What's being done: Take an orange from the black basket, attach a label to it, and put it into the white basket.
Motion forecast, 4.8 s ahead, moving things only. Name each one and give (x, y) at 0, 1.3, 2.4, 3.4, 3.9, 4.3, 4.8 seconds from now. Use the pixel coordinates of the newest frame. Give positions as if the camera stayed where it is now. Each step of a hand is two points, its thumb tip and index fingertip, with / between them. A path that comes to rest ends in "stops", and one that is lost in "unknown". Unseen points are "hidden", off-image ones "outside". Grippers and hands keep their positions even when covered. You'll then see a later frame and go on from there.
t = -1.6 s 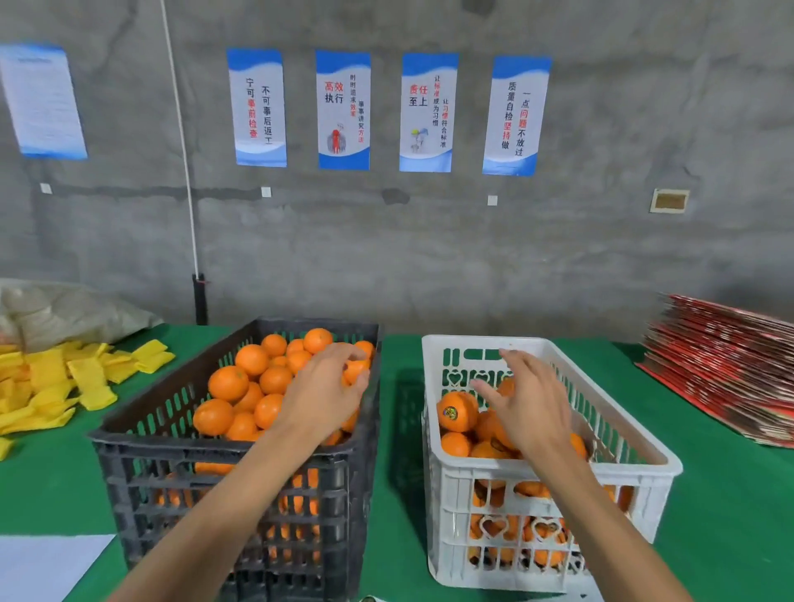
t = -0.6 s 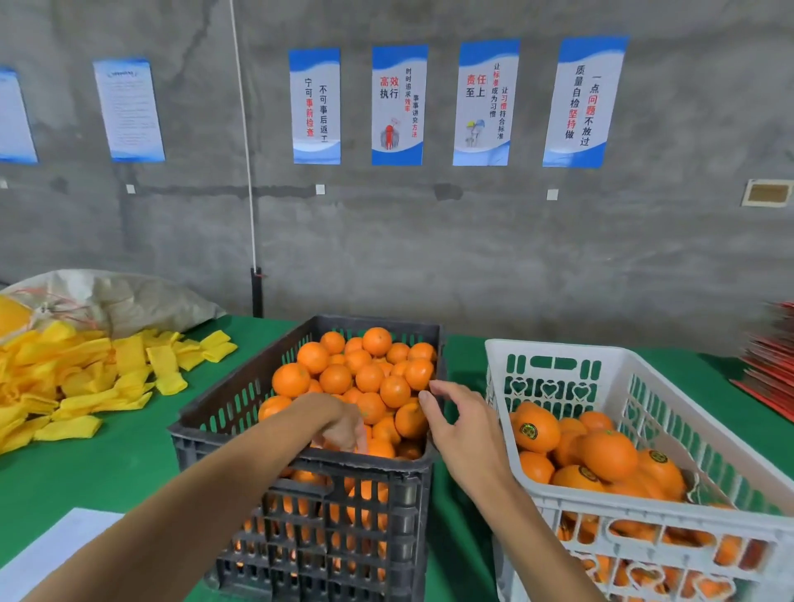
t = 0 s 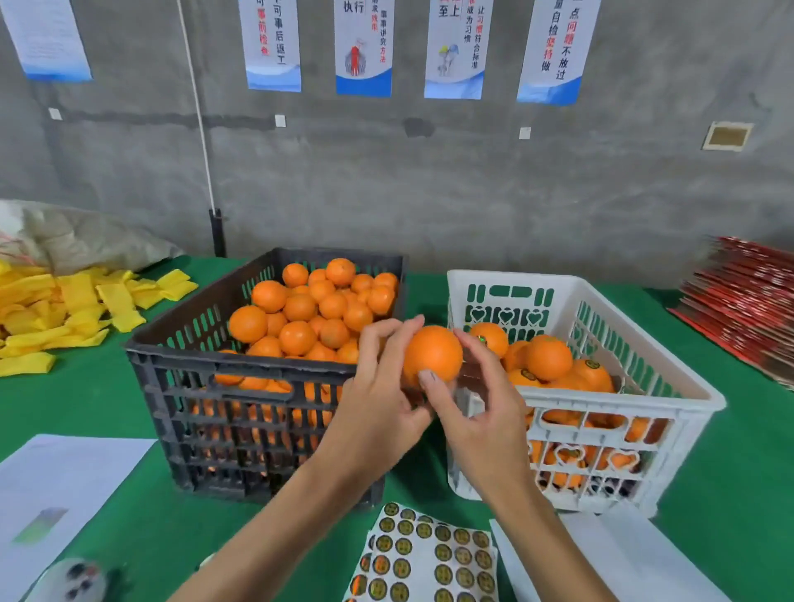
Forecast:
orange: (433, 355) (391, 505) (618, 337) hidden hidden hidden hidden
orange: hidden hidden hidden hidden (365, 297) (425, 430) (387, 519)
left hand: (438, 388)/(422, 319) (410, 523)/(384, 479) (547, 354)/(545, 303) unknown
right hand: (431, 374)/(455, 330) (423, 564)/(428, 554) (604, 339)/(619, 343) (368, 319)/(350, 331) (378, 312)/(388, 283) (429, 451)/(447, 415) (410, 576)/(412, 526)

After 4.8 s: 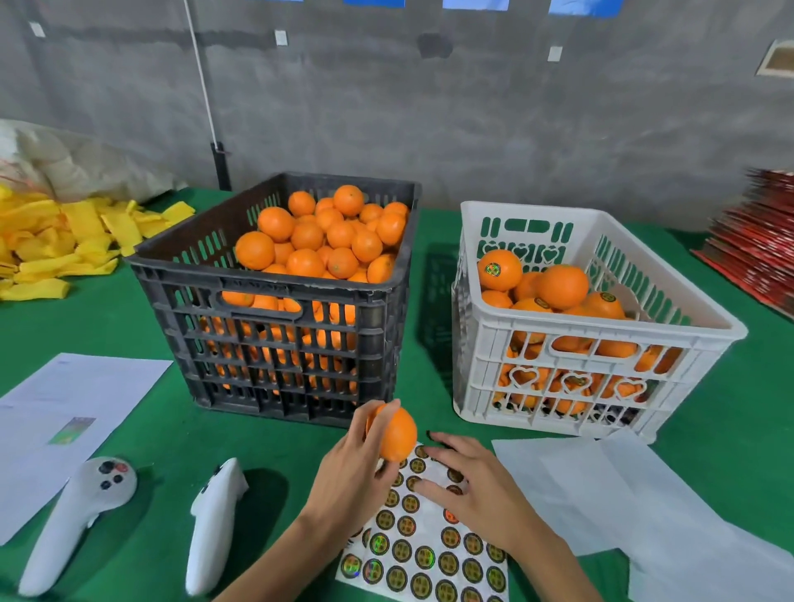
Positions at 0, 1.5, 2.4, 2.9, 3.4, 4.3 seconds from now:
orange: (395, 433) (410, 430) (549, 342) (639, 284) stops
left hand: (398, 457)/(398, 403) (429, 452)/(409, 392) (409, 236)/(397, 212) unknown
right hand: (416, 481)/(418, 440) (423, 431)/(422, 422) (600, 262)/(594, 256) (345, 226)/(335, 227) (348, 233)/(354, 266) (444, 388)/(425, 380)

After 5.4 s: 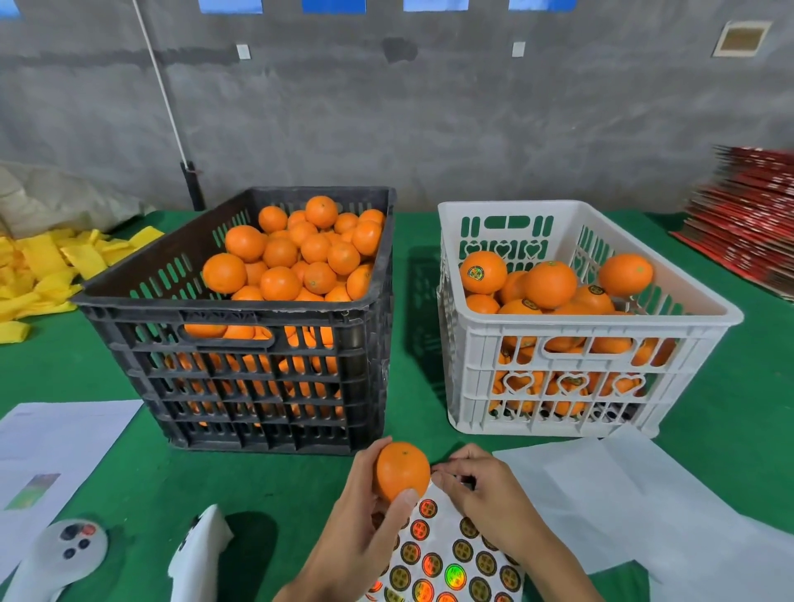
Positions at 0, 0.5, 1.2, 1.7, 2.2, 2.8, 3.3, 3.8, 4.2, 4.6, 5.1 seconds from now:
orange: (402, 470) (408, 446) (508, 249) (511, 263) stops
orange: hidden hidden hidden hidden hidden (293, 213) (414, 380) (386, 448) (397, 459) (391, 456) (415, 405)
round label sticker: (434, 469) (434, 419) hidden hidden hidden hidden hidden hidden hidden hidden hidden
round label sticker: hidden hidden hidden hidden hidden hidden hidden hidden (420, 489) (420, 469) (425, 407)
left hand: (415, 493)/(394, 437) (425, 467)/(404, 418) (553, 239)/(528, 193) (315, 279)/(308, 281) (227, 295)/(231, 299) (298, 228)/(292, 169) (427, 414)/(416, 351) (400, 465)/(380, 424) (413, 483)/(388, 428) (404, 475)/(384, 430) (438, 424)/(410, 375)
right hand: (434, 475)/(428, 471) (439, 419)/(431, 418) (532, 260)/(557, 214) (389, 237)/(397, 204) (338, 253)/(336, 225) (336, 216)/(335, 189) (443, 370)/(432, 360) (417, 476)/(416, 457) (418, 477)/(413, 472) (424, 473)/(421, 475) (423, 408)/(427, 378)

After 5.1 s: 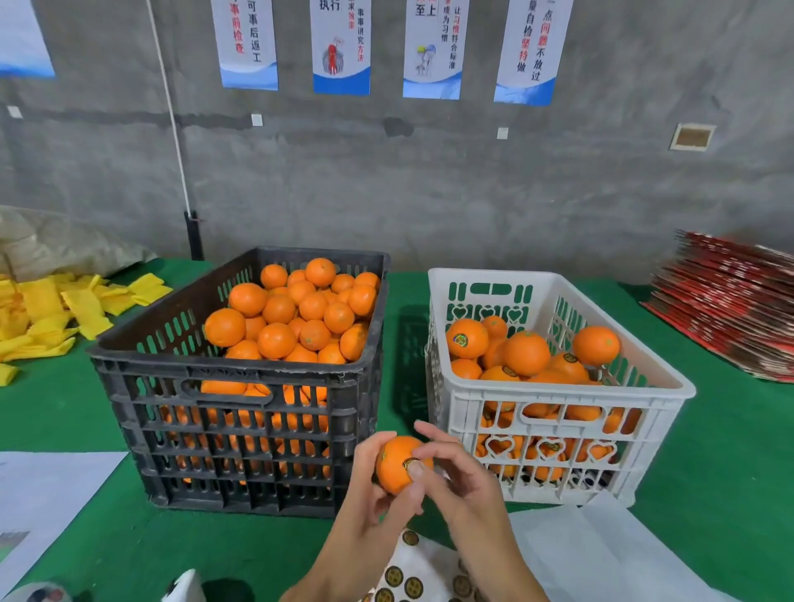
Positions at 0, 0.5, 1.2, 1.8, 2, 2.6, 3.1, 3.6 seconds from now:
orange: (402, 464) (465, 377) (466, 337) (467, 308) hidden hidden hidden hidden
orange: (362, 299) (362, 299) (362, 299) (370, 286) (372, 261) (384, 520) (381, 526) (384, 497)
round label sticker: (412, 467) (474, 374) hidden hidden hidden hidden hidden hidden
round label sticker: hidden hidden hidden hidden hidden (411, 535) (403, 540) (400, 480)
left hand: (423, 484)/(398, 434) (473, 368)/(468, 344) (341, 337)/(340, 325) (369, 296)/(372, 275) (387, 279)/(379, 235) (399, 549)/(388, 497) (396, 551)/(388, 498) (402, 518)/(398, 461)
right hand: (410, 468)/(415, 438) (496, 367)/(479, 343) (417, 307)/(407, 296) (369, 311)/(362, 297) (383, 297)/(388, 269) (422, 531)/(419, 514) (395, 539)/(404, 543) (404, 492)/(398, 492)

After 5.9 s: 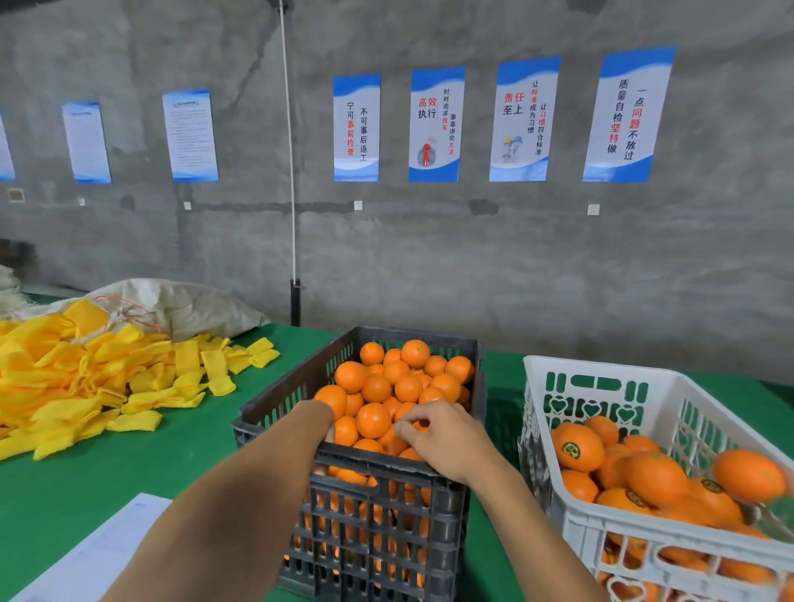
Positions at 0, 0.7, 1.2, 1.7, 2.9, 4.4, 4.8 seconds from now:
orange: hidden (496, 476) outside outside (560, 531) hidden hidden
orange: hidden hidden hidden hidden hidden (488, 365) (529, 567)
left hand: (356, 422)/(347, 410) (506, 518)/(514, 463) outside outside (569, 559)/(567, 490) (493, 378)/(496, 340) (534, 595)/(533, 520)
right hand: (393, 420)/(396, 428) (516, 501)/(522, 456) outside outside (547, 546)/(565, 482) (504, 365)/(505, 348) (543, 552)/(536, 516)

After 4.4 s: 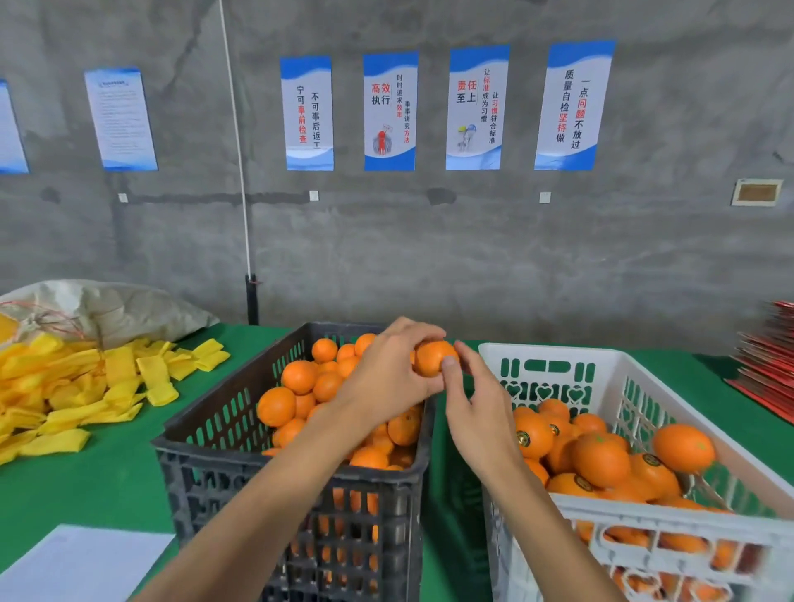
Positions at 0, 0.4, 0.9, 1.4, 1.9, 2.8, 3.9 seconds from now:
orange: (435, 359) (479, 568) outside outside outside hidden hidden
left hand: (440, 372)/(443, 332) (485, 596)/(483, 518) outside outside outside (455, 370)/(447, 353) (452, 436)/(439, 380)
right hand: (450, 359)/(453, 340) (492, 553)/(485, 514) outside outside outside (494, 388)/(512, 354) (447, 424)/(451, 385)

